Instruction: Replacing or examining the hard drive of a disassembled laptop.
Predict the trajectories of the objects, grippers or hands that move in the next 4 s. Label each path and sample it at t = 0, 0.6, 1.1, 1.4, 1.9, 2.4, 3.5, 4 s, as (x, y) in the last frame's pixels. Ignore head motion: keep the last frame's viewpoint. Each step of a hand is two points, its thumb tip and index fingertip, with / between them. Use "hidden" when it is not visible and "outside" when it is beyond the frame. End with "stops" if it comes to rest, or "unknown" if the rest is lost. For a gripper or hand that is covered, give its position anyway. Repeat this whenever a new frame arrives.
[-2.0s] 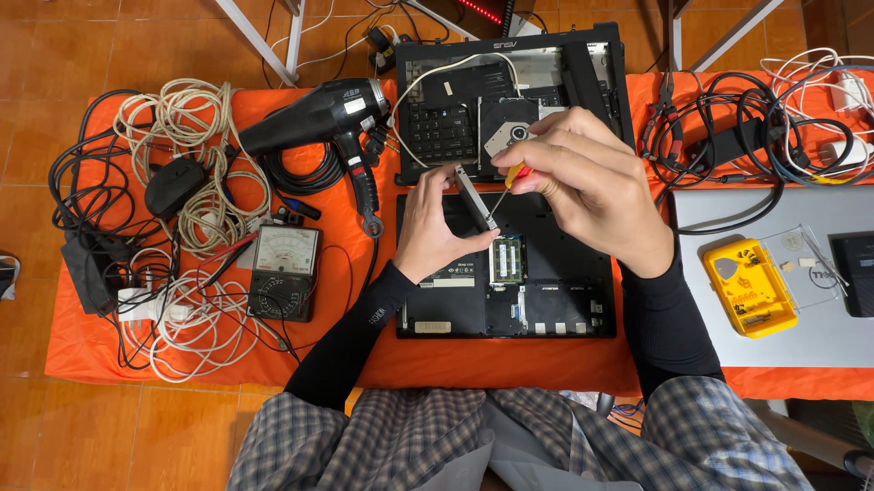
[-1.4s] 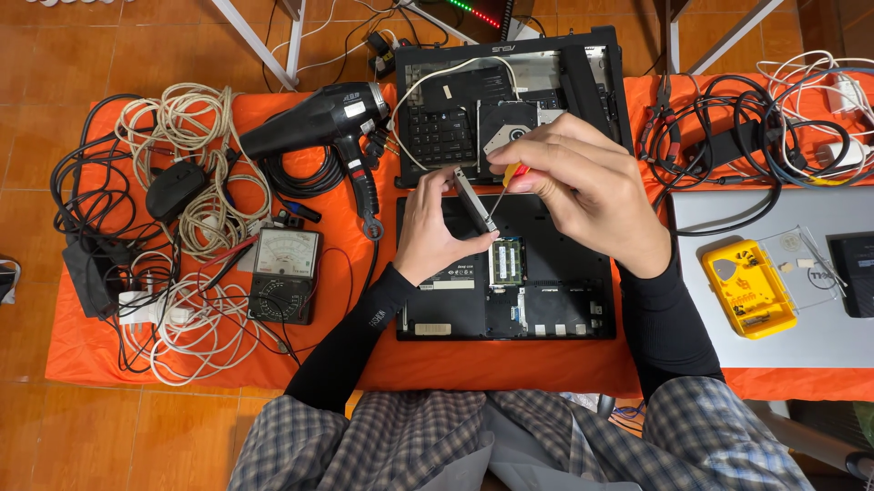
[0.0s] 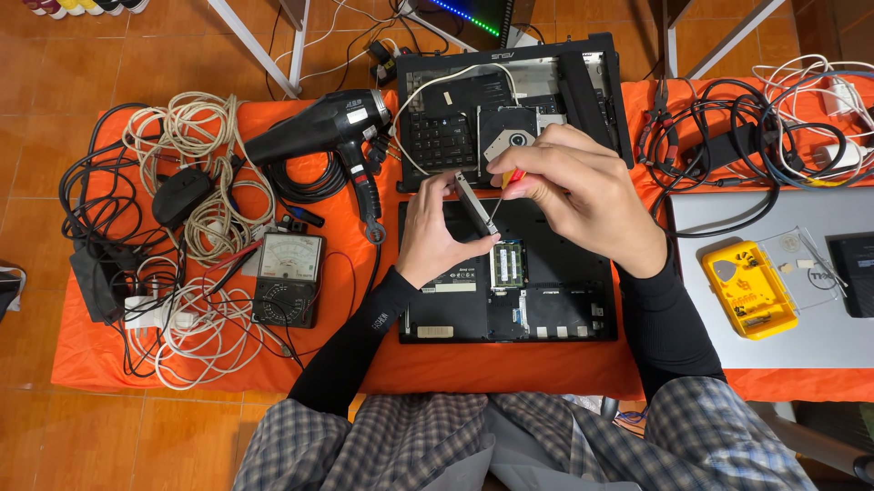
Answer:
silver SSD in metal caddy: (477, 206) (474, 210) (474, 210) (474, 211) (469, 207) (485, 248) (498, 248) (496, 250)
yellow and red screwdriver: (504, 188) (599, 136) (682, 217) (683, 277) (639, 280) (636, 273) stops
left hand: (494, 239)/(454, 173) (493, 242)/(451, 175) (495, 243)/(452, 174) (494, 242)/(452, 174) (491, 239)/(447, 172) (484, 243)/(485, 194) (480, 247)/(495, 205) (482, 243)/(496, 205)
right hand: (503, 189)/(501, 164) (623, 135)/(658, 116) (649, 206)/(673, 211) (672, 281)/(673, 275) (636, 294)/(642, 268) (486, 280)/(491, 200) (491, 280)/(494, 215) (494, 282)/(496, 216)

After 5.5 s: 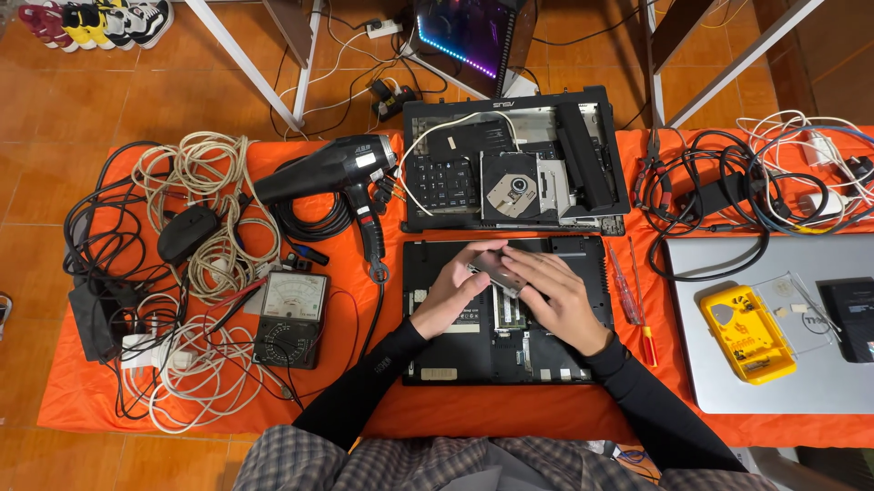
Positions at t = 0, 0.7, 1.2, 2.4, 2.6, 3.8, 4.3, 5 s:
silver SSD in metal caddy: (497, 270) (510, 240) (485, 264) (498, 300) (498, 304) (494, 307) (495, 307) (495, 296)
left hand: (485, 278)/(501, 245) (485, 266)/(499, 262) (475, 284)/(492, 245) (494, 310)/(505, 257) (498, 312)/(510, 264) (496, 320)/(510, 278) (496, 315)/(511, 274) (487, 305)/(508, 265)
right hand: (515, 287)/(510, 261) (530, 266)/(529, 229) (513, 289)/(523, 234) (494, 332)/(507, 251) (493, 333)/(506, 256) (492, 335)/(503, 263) (493, 333)/(504, 263) (493, 329)/(508, 254)

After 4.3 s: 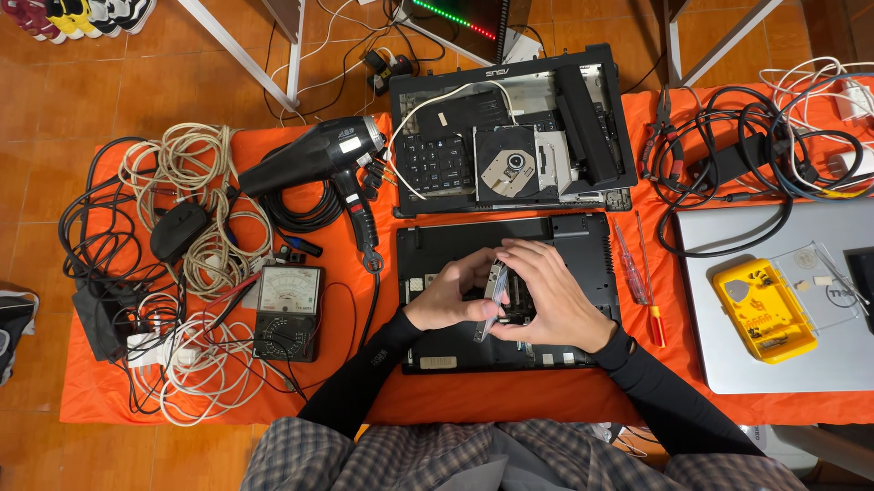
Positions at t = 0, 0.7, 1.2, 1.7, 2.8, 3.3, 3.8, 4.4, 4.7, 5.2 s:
silver SSD in metal caddy: (494, 299) (493, 288) (496, 278) (494, 272) (493, 273) (483, 274) (480, 269) (489, 257) stops
yellow and red screwdriver: (651, 296) (651, 296) (651, 296) (651, 296) (651, 296) (651, 296) (651, 296) (651, 296) (663, 299) (664, 308)
left hand: (494, 309)/(511, 263) (484, 299)/(508, 253) (480, 281)/(509, 251) (480, 271)/(514, 244) (478, 272)/(511, 247) (462, 273)/(501, 247) (460, 265)/(498, 239) (481, 265)/(501, 227) (484, 272)/(484, 216) (501, 281)/(478, 213)
right hand: (494, 326)/(501, 254) (494, 321)/(504, 245) (530, 328)/(521, 285) outside outside outside unknown

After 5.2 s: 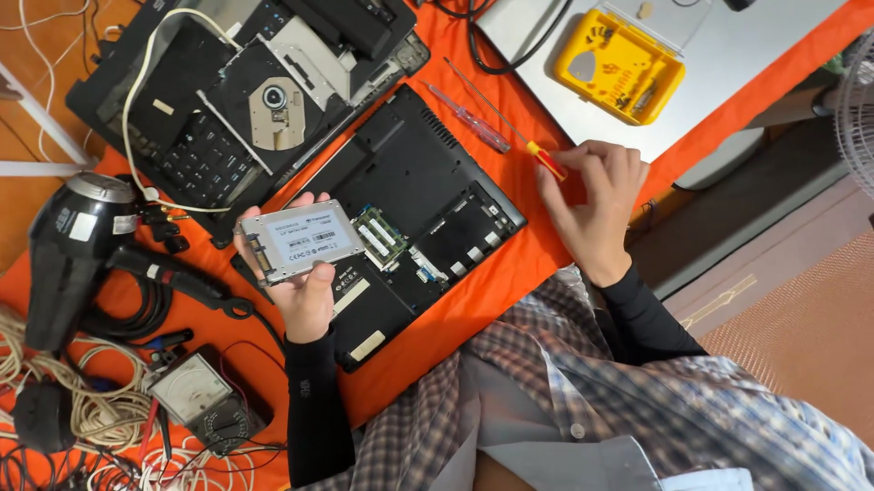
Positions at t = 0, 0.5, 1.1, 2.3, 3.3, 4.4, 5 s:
silver SSD in metal caddy: (303, 240) (299, 234) (299, 225) (285, 224) (213, 268) (240, 283) (242, 272)
yellow and red screwdriver: (524, 139) (752, 138) (793, 126) (782, 118) (466, 191) stops
left hand: (329, 265)/(253, 208) (328, 260)/(252, 210) (335, 256)/(252, 206) (295, 257)/(238, 207) (185, 302)/(186, 237) (206, 309)/(233, 245) (200, 294)/(238, 236)
right hand: (542, 171)/(558, 159) (830, 150)/(818, 128) (860, 150)/(847, 133) (846, 137)/(825, 119) (394, 142)/(399, 138) (271, 42)/(283, 41) (307, 182)/(295, 181)

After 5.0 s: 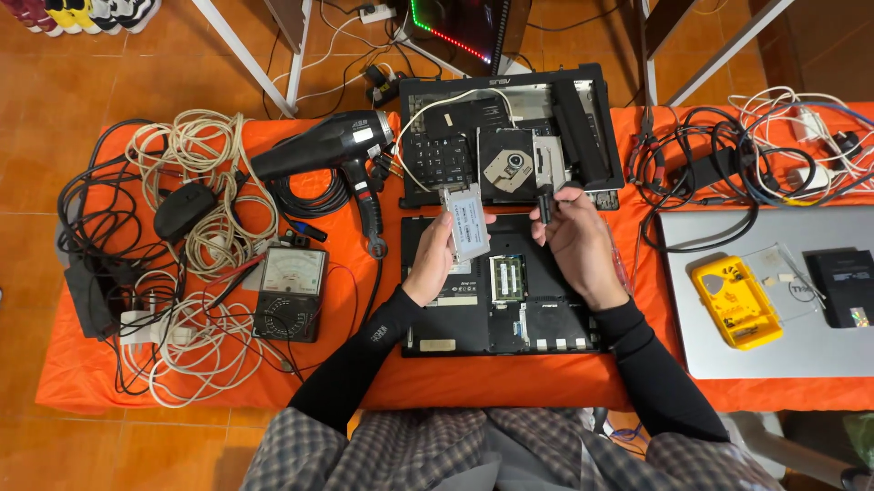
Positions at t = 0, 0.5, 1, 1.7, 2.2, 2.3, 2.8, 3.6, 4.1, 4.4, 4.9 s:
silver SSD in metal caddy: (466, 222) (469, 222) (467, 221) (468, 219) (470, 219) (469, 220) (470, 221) (498, 248) stops
small black drive connector: (546, 206) (545, 206) (541, 209) (531, 214) (527, 217) (528, 216) (529, 218) (539, 210) stops
left hand: (443, 212)/(477, 203) (446, 212)/(480, 203) (443, 211)/(477, 204) (446, 209)/(480, 203) (446, 209)/(480, 204) (448, 210)/(480, 204) (449, 211)/(480, 205) (484, 235)/(515, 237) (486, 237)/(515, 244) stops
right hand: (566, 205)/(558, 200) (548, 210)/(544, 196) (542, 214)/(533, 196) (543, 213)/(527, 198) (536, 215)/(523, 203) (536, 216)/(524, 203) (535, 216)/(524, 201) (547, 208)/(536, 188) stops

